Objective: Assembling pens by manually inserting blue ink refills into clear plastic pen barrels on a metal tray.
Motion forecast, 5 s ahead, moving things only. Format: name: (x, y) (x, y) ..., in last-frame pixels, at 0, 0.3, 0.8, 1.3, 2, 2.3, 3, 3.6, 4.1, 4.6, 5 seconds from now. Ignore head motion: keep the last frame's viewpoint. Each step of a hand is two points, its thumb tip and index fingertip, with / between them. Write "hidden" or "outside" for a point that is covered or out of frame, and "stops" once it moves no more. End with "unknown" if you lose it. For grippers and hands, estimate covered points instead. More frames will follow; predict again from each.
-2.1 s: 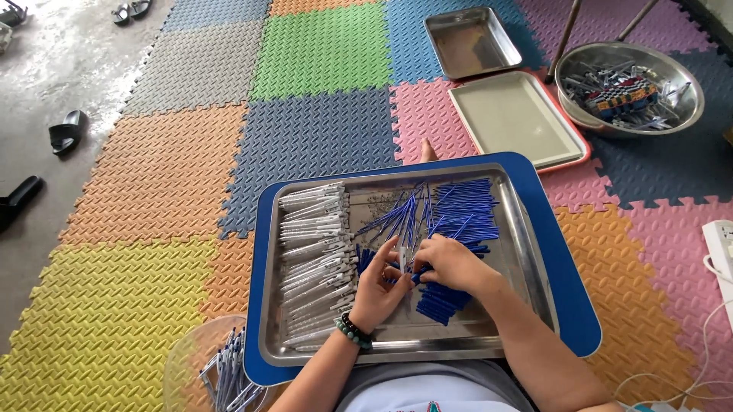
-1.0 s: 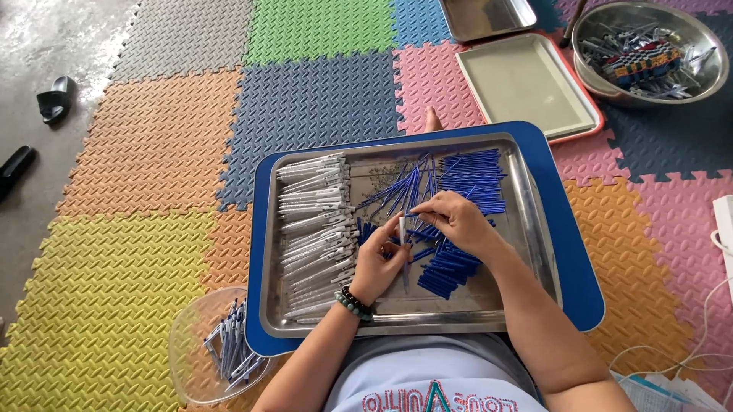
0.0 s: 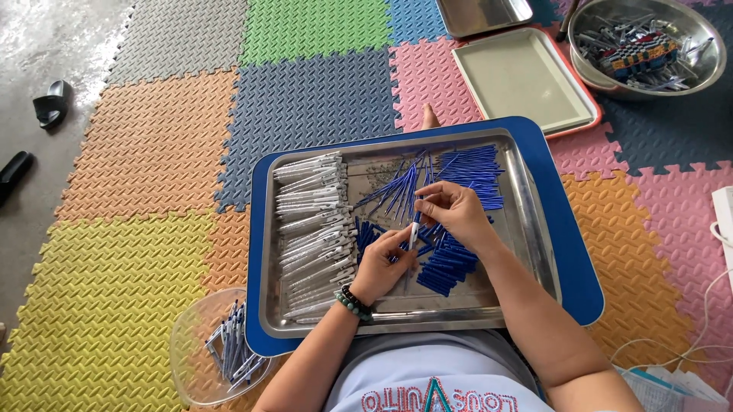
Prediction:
clear pen barrel with white clip: (411, 246) (411, 245) (411, 233) (410, 236) (410, 236) (411, 235) (406, 235) (200, 308) hidden hidden hidden
left hand: (413, 253)/(413, 221) (412, 251)/(411, 221) (409, 246)/(410, 230) (409, 244)/(411, 232) (411, 246)/(412, 232) (409, 243)/(412, 230) (406, 243)/(409, 229) (204, 322)/(200, 317) (282, 244)/(286, 233) (329, 247)/(332, 234) (377, 238)/(375, 215)
right hand: (418, 206)/(419, 194) (417, 208)/(418, 202) (428, 191)/(427, 196) (422, 198)/(424, 204) (422, 199)/(427, 206) (423, 195)/(423, 199) (421, 190)/(423, 202) (422, 205)/(428, 193) (415, 217)/(419, 211) (414, 215)/(416, 211) (411, 205)/(414, 192)

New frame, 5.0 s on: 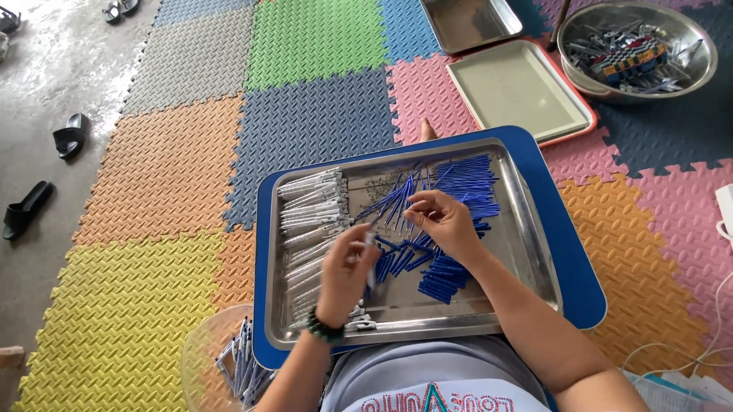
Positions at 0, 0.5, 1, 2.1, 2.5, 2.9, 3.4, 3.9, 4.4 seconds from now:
clear pen barrel with white clip: (371, 254) (398, 258) (396, 258) (394, 259) (398, 261) (398, 259) (398, 264) (405, 270) (404, 268)
thin blue ink refill: hidden hidden hidden (425, 210) (420, 216) (407, 231) hidden hidden hidden
left hand: (374, 248)/(371, 226) (401, 254)/(396, 235) (397, 252)/(395, 234) (400, 260)/(398, 234) (405, 263)/(404, 236) (402, 262)/(402, 235) (400, 260)/(386, 224) (408, 266)/(406, 240) (409, 265)/(408, 242)
right hand: (406, 215)/(407, 202) (399, 233)/(398, 225) (420, 212)/(416, 207) (445, 177)/(446, 182) (439, 183)/(439, 182) (415, 216)/(409, 220) (428, 229)/(433, 226) (415, 213)/(416, 198) (410, 223)/(409, 209)

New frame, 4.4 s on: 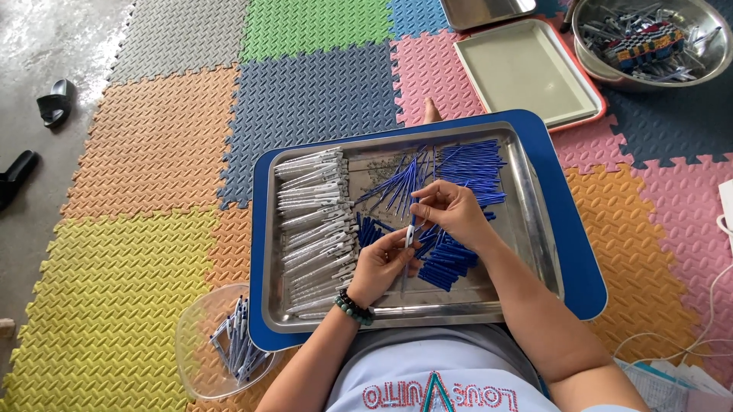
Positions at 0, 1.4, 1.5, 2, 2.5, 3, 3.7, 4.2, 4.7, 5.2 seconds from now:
clear pen barrel with white clip: (407, 254) (406, 235) (407, 235) (407, 236) (236, 230) hidden hidden hidden hidden hidden
left hand: (412, 251)/(411, 228) (404, 244)/(407, 232) (404, 245)/(407, 233) (404, 245)/(408, 233) (241, 248)/(234, 236) (222, 286)/(218, 279) (350, 289)/(353, 280) (351, 294)/(366, 273) (403, 233)/(400, 211) (405, 235)/(405, 215)
right hand: (415, 208)/(414, 195) (418, 197)/(419, 201) (418, 199)/(421, 204) (418, 198)/(417, 203) (409, 206)/(412, 207) (401, 228)/(404, 226) (411, 218)/(410, 215) (415, 214)/(417, 212) (418, 199)/(416, 193) (405, 210)/(407, 204)

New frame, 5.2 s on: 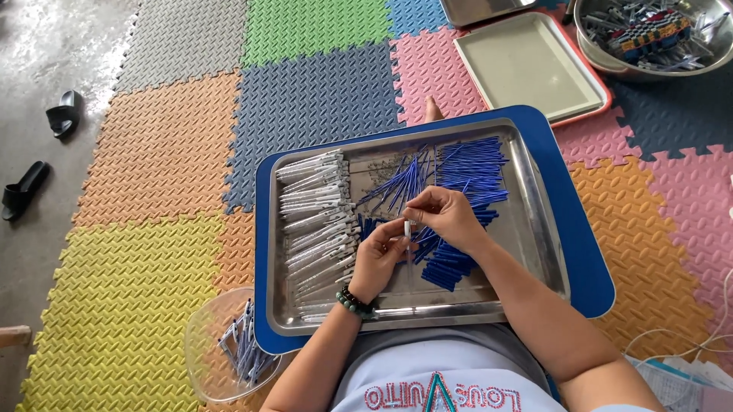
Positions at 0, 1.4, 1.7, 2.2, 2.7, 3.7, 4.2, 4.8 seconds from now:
left hand: (405, 239)/(404, 218) (405, 240)/(404, 216) (405, 239)/(404, 216) (395, 237)/(387, 205) (391, 231)/(389, 206) (408, 241)/(410, 220) (408, 243)/(410, 224) (407, 240)/(411, 226)
right hand: (403, 215)/(405, 208) (413, 193)/(413, 188) (415, 214)/(409, 206) (436, 215)/(437, 213) (434, 226)/(439, 222) (413, 215)/(411, 185) (410, 212)/(411, 196) (412, 207)/(415, 201)

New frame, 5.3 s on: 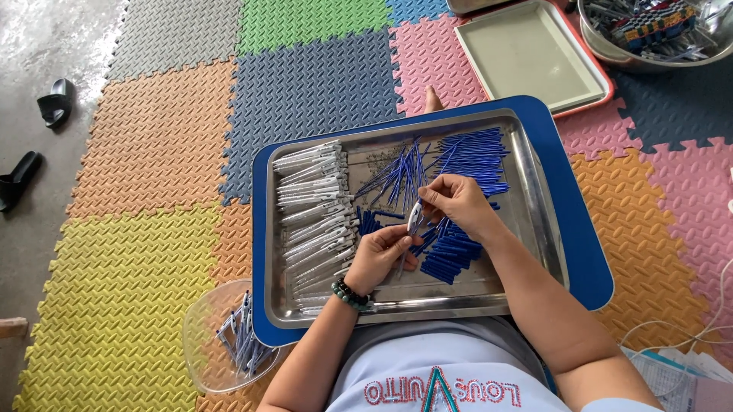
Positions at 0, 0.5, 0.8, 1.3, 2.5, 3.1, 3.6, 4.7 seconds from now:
clear pen barrel with white clip: (409, 233) (409, 234) (408, 234) (406, 233) (359, 231) (336, 224) hidden hidden
left hand: (407, 238)/(412, 227) (410, 239)/(412, 227) (408, 238)/(413, 227) (408, 236)/(410, 225) (361, 230)/(359, 211) (341, 230)/(333, 204) (222, 297)/(209, 285) (398, 227)/(386, 186)
right hand: (420, 190)/(424, 196) (418, 195)/(424, 203) (418, 196)/(421, 202) (413, 193)/(418, 199) (422, 192)/(422, 189) (412, 220)/(418, 219) (422, 210)/(417, 201) (423, 199)/(419, 192)

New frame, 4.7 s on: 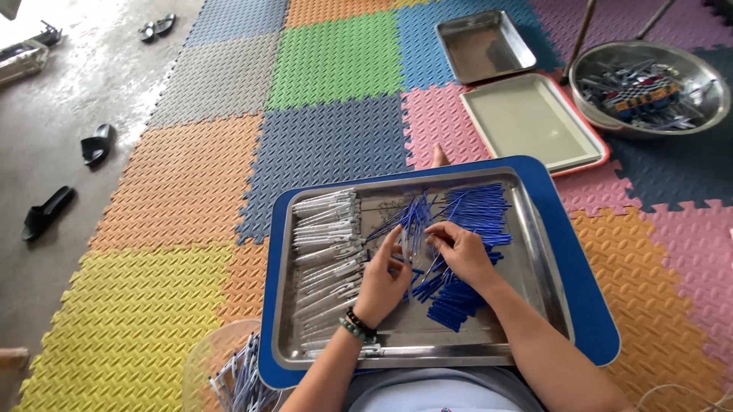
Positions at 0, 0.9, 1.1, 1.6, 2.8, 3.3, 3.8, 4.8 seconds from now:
clear pen barrel with white clip: (407, 256) (420, 275) (421, 277) (416, 277) (408, 269) (416, 278) (398, 267) (400, 269)
left hand: (405, 267)/(396, 227) (421, 291)/(419, 256) (420, 291)/(419, 257) (419, 285)/(414, 249) (408, 275)/(400, 240) (418, 285)/(415, 249) (400, 268)/(391, 237) (399, 267)/(388, 235)
right hand: (430, 240)/(426, 234) (420, 249)/(421, 241) (419, 249)/(420, 244) (429, 244)/(428, 237) (438, 231)/(438, 217) (434, 231)/(434, 219) (425, 254)/(421, 248) (420, 249)/(416, 241)

